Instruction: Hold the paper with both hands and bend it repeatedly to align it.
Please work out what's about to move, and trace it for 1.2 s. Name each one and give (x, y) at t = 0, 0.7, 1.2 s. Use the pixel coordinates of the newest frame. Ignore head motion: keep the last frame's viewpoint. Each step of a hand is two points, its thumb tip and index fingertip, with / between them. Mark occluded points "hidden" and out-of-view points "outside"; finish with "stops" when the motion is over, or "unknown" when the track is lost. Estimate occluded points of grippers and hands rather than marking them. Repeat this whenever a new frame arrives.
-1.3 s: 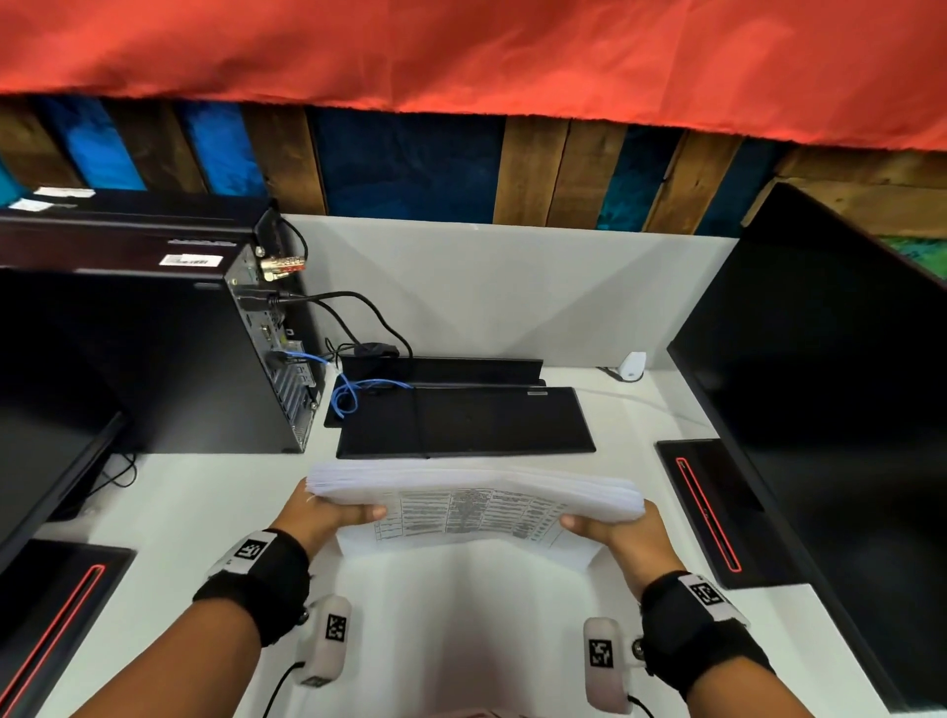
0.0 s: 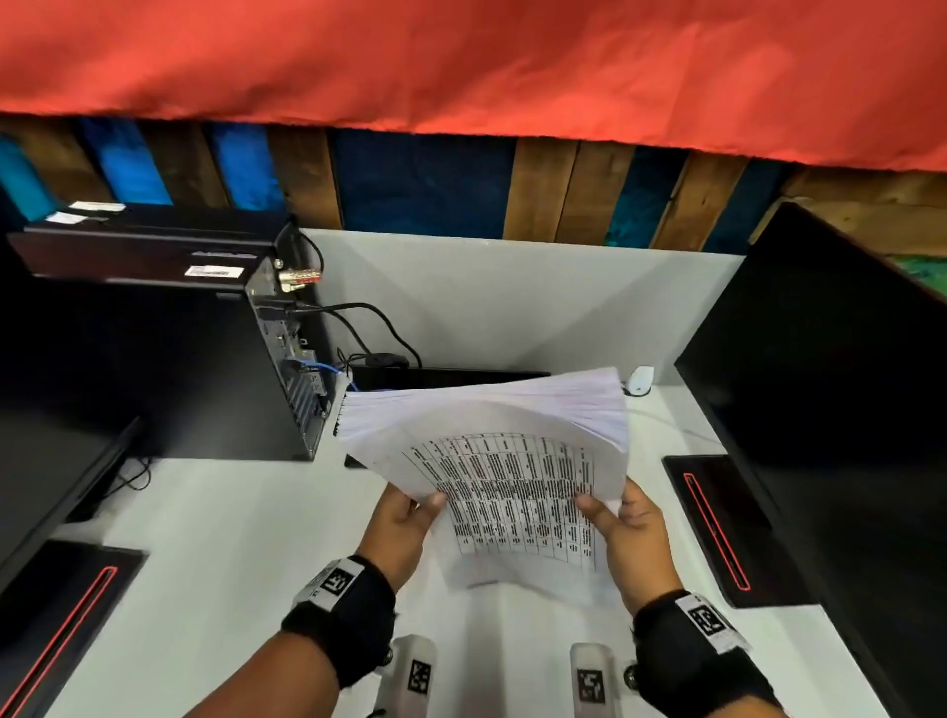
stack of printed white paper: (499, 481) (571, 488) (556, 482)
left hand: (439, 499)/(444, 471) (499, 401)/(482, 398) (492, 462)/(462, 424)
right hand: (575, 502)/(575, 475) (632, 455)/(661, 398) (612, 498)/(666, 443)

